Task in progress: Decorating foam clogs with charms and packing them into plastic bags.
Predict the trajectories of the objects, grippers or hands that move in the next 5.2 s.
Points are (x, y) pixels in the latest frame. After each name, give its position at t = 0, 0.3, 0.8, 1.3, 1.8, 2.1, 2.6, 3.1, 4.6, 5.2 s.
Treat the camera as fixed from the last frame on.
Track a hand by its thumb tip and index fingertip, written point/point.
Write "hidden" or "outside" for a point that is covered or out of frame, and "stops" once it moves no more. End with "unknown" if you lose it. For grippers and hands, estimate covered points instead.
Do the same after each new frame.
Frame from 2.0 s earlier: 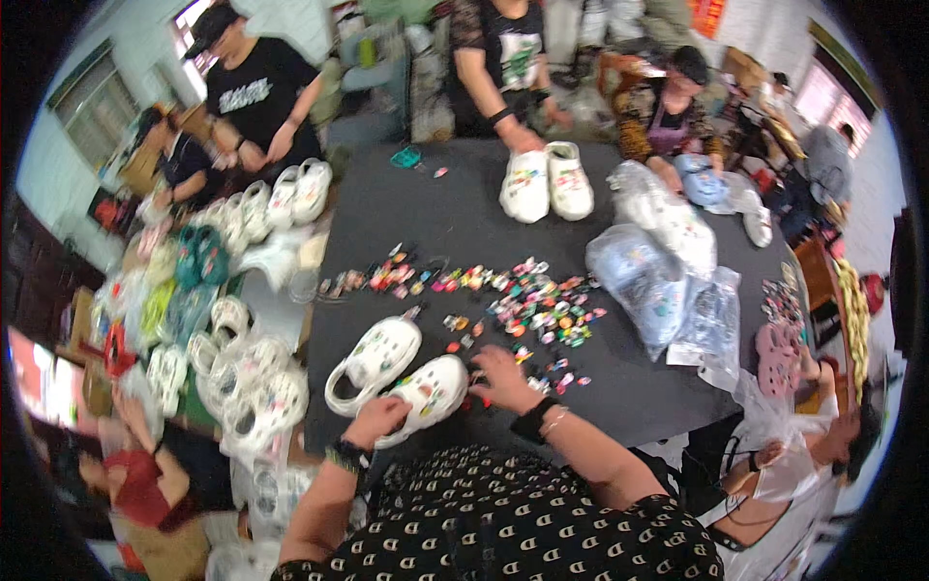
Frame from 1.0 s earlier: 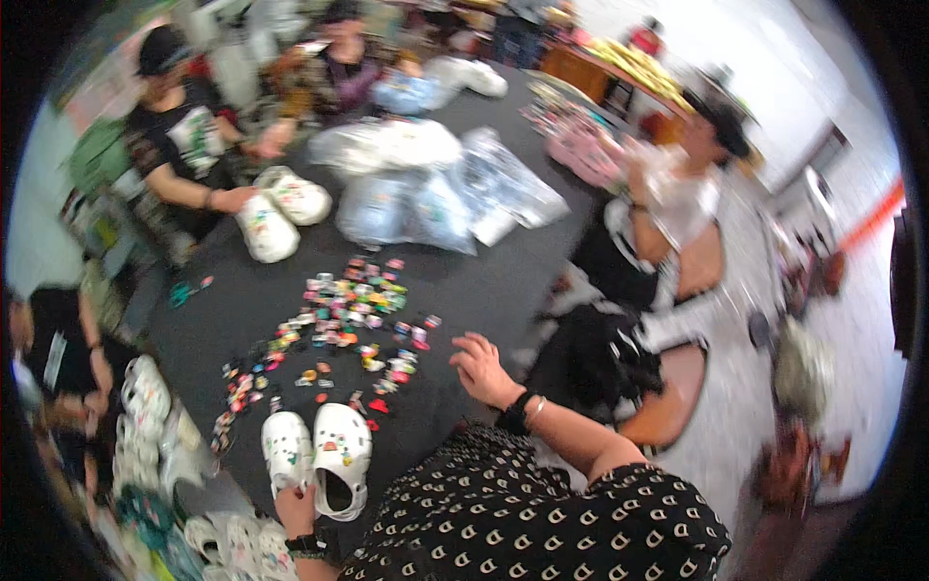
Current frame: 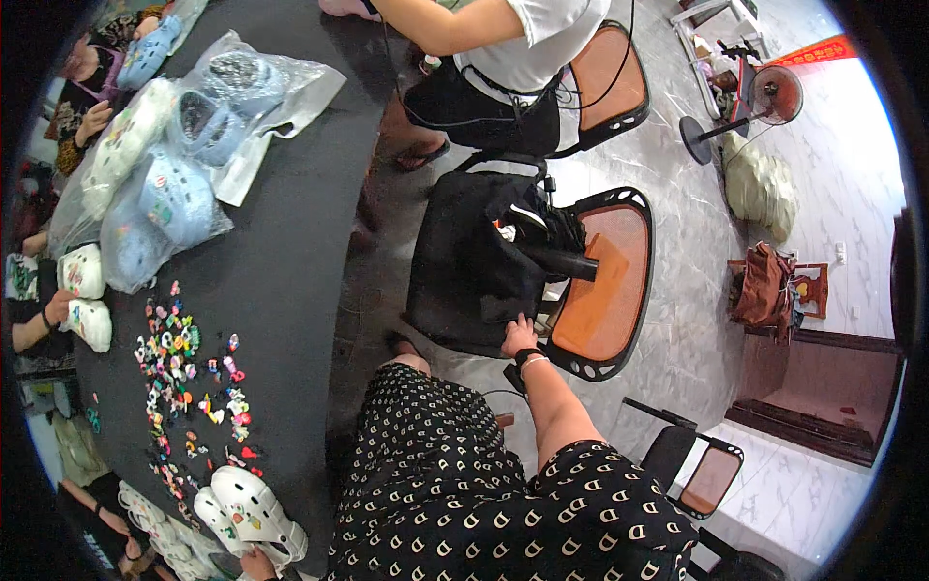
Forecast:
white foam clog with charms: (218, 520) (213, 530) (215, 535) (213, 529) (229, 520) (240, 514) (234, 521) (238, 523) outside outside
white foam clog with charms: (258, 513) (258, 513) (258, 513) (258, 513) (258, 513) (258, 513) (258, 512) (264, 508) outside outside
smartphone: hidden hidden (505, 307) (511, 311) (472, 329) (375, 345) (250, 301) (228, 323) stops
left hand: (258, 547)/(255, 552) (257, 553)/(253, 561) (254, 554)/(252, 561) (257, 559)/(255, 566) (264, 545)/(266, 553) (273, 534)/(274, 541) (272, 531)/(272, 535) (282, 527)/(269, 533) outside outside
right hand: (509, 340)/(507, 329) (504, 336)/(504, 322) (497, 325)/(494, 299) (494, 322)/(488, 304) (466, 338)/(449, 320) (390, 360)/(344, 354) (271, 317)/(258, 333) (258, 366)/(227, 381) (298, 441)/(245, 434) (296, 447)/(240, 441)

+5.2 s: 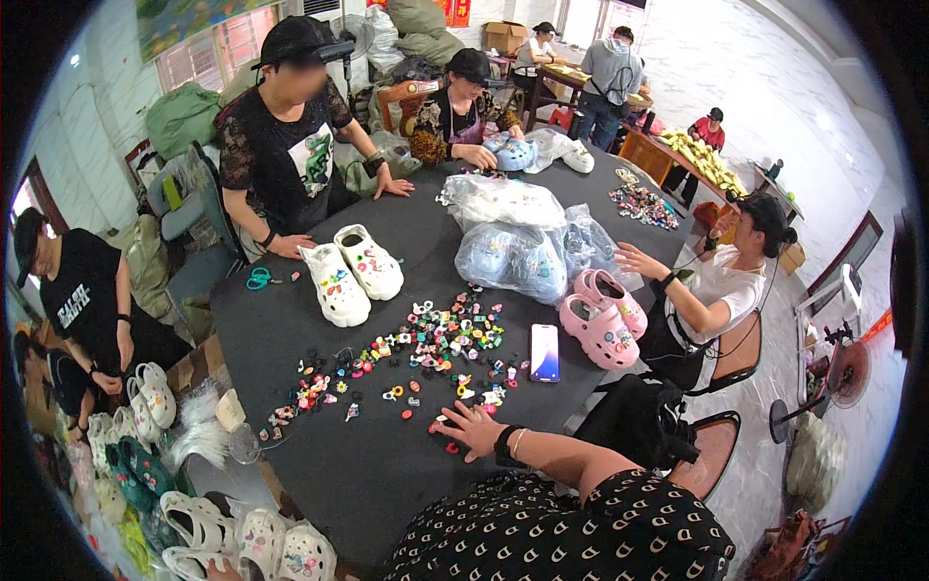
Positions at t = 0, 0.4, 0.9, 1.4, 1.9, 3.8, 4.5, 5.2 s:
pink foam clog with charms: (597, 333) (597, 333) (586, 333) (567, 325) (545, 316) (366, 471) stops
pink foam clog with charms: (613, 301) (613, 301) (605, 306) (576, 298) (540, 288) (417, 465) (415, 458) (415, 455)
left hand: (224, 552)/(212, 554) (287, 526)/(273, 520) (363, 507)/(348, 499) (388, 512)/(375, 508) (388, 515)/(377, 513) (404, 482)/(411, 474) (424, 463)/(413, 455) (414, 459)/(412, 454)
right hand: (471, 461)/(437, 425) (460, 458)/(435, 427) (575, 303)/(577, 288) (488, 298)/(470, 292) (506, 323)/(475, 312) (460, 444)/(443, 424) (423, 446)/(412, 422) (418, 442)/(413, 428)

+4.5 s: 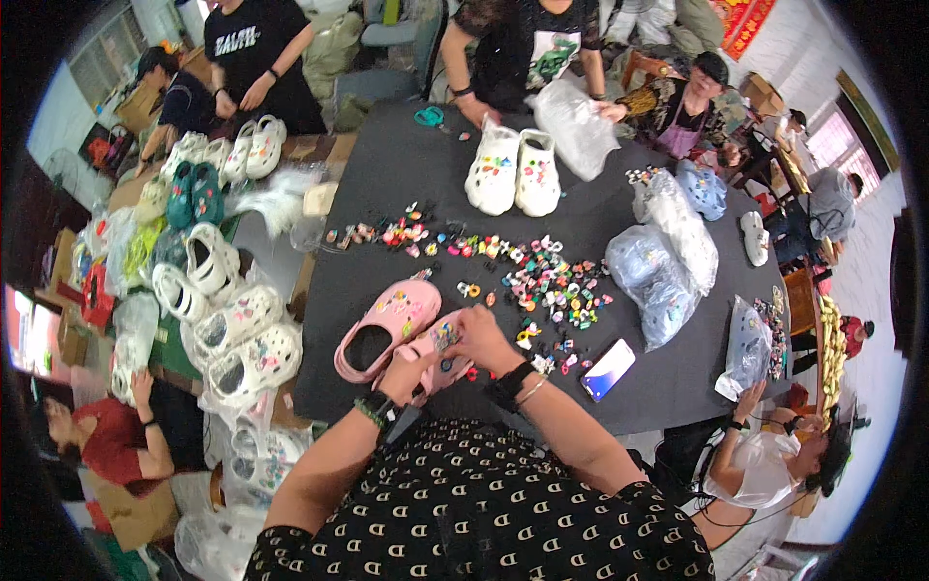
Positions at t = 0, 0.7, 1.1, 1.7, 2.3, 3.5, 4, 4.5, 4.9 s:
left hand: (436, 366)/(434, 352) (433, 355)/(435, 350) (430, 360)/(431, 350) (432, 362)/(428, 350) (428, 364)/(425, 350) (408, 363)/(406, 349) (411, 364)/(410, 350) stops
right hand: (448, 352)/(459, 326) (448, 346)/(455, 331) (450, 338)/(453, 333) (549, 320)/(548, 319) (514, 357)/(523, 339) (571, 380)/(575, 359) (507, 376)/(506, 362) (517, 378)/(524, 365) (498, 375)/(503, 355)

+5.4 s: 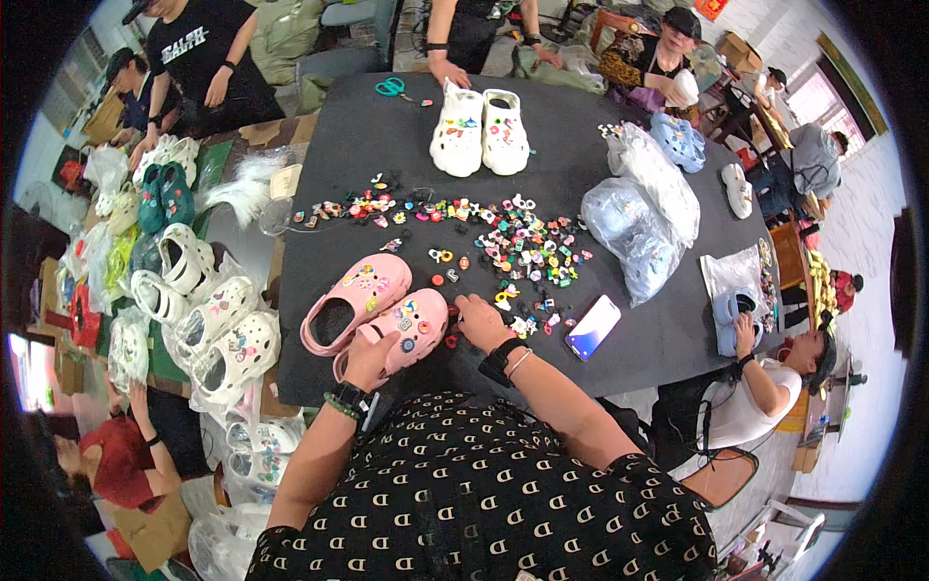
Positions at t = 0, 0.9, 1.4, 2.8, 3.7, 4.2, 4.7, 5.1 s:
left hand: (397, 334)/(391, 322) (401, 336)/(392, 322) (403, 336)/(391, 328) (401, 334)/(390, 323) (400, 338)/(395, 324) (403, 335)/(401, 323) (397, 344)/(393, 342) (370, 355)/(352, 329)
right hand: (460, 323)/(463, 307) (471, 318)/(472, 309) (480, 309)/(484, 302) (446, 306)/(447, 298) (423, 323)/(425, 277) (421, 324)/(419, 271) (445, 323)/(453, 295) (476, 350)/(474, 302)

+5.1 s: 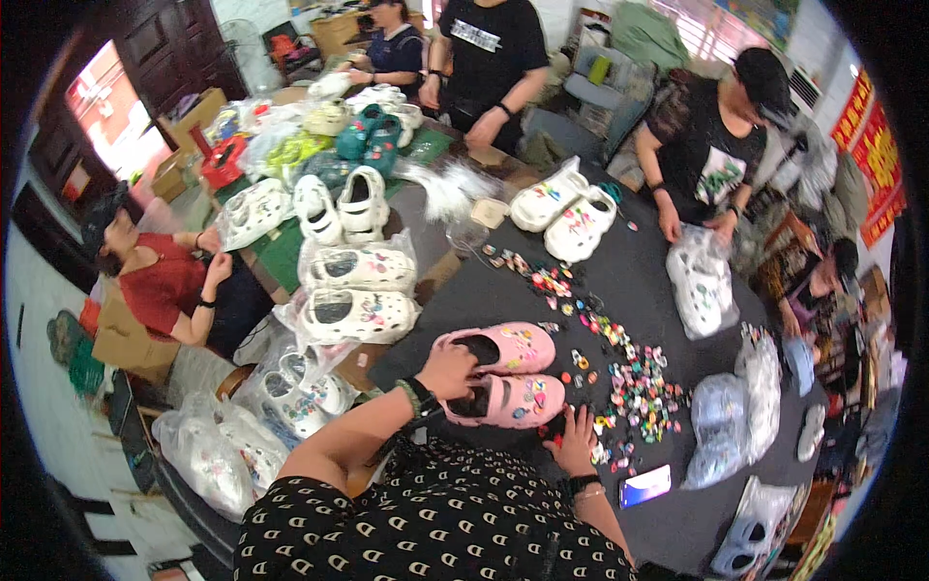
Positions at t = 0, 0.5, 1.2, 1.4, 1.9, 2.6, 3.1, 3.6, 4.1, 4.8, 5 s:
pink foam clog with charms: (498, 349) (490, 352) (348, 202) (318, 184) (326, 178) (343, 170) (399, 162) stops
pink foam clog with charms: (507, 399) (507, 399) (393, 220) (361, 183) (370, 176) (384, 177) (401, 200) stops
pair of white clogs in a clear plastic bag: (254, 214) (254, 214) (254, 214) (254, 214) (254, 214) (254, 214) (254, 214) (380, 276) (373, 261) stops
left hand: (470, 396)/(470, 366) (478, 385)/(478, 376) (364, 220)/(358, 219) (336, 188)/(330, 187) (349, 184)/(342, 184) (367, 191)/(353, 178) (384, 254)/(384, 239) (373, 295)/(366, 269) (375, 265)/(363, 240) (357, 254)/(345, 221) (306, 224)/(289, 198)
right hand: (545, 446)/(572, 409) (546, 449)/(574, 410) (554, 448)/(576, 412) (557, 448)/(576, 414) (556, 450)/(578, 413) (552, 450)/(579, 410) (553, 448)/(579, 409) (553, 450)/(582, 409) (572, 443)/(592, 404) (558, 441)/(580, 405) (555, 444)/(579, 406)

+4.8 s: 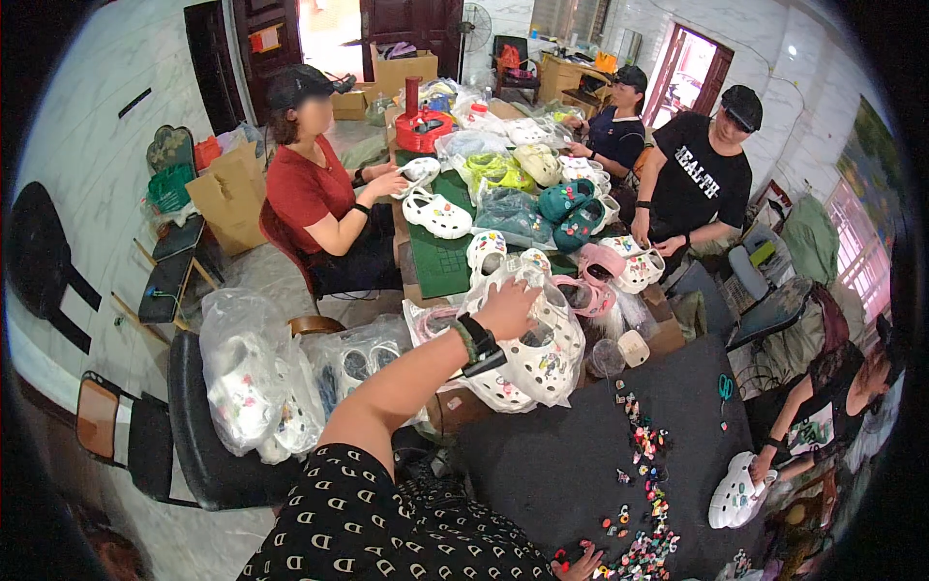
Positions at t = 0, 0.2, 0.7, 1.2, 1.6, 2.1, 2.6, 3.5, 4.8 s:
pair of white clogs in a clear plastic bag: (531, 331) (529, 336) (529, 336) (527, 334) (536, 339) (526, 344) (582, 398) (573, 489) (573, 489)
left hand: (530, 324)/(537, 288) (502, 265)/(500, 230) (474, 274)/(469, 247) (534, 344)/(550, 305) (540, 329)/(550, 319) (526, 328)/(524, 327) (562, 383)/(571, 380) (536, 431)/(535, 411) (514, 338)/(501, 315)
right hand: (552, 563)/(590, 545) (549, 564)/(589, 546) (551, 567)/(593, 547) (550, 567)/(591, 545) (552, 566)/(592, 547) (547, 566)/(588, 547) (541, 565)/(589, 547) (542, 557)/(590, 543) (610, 550)/(607, 551)

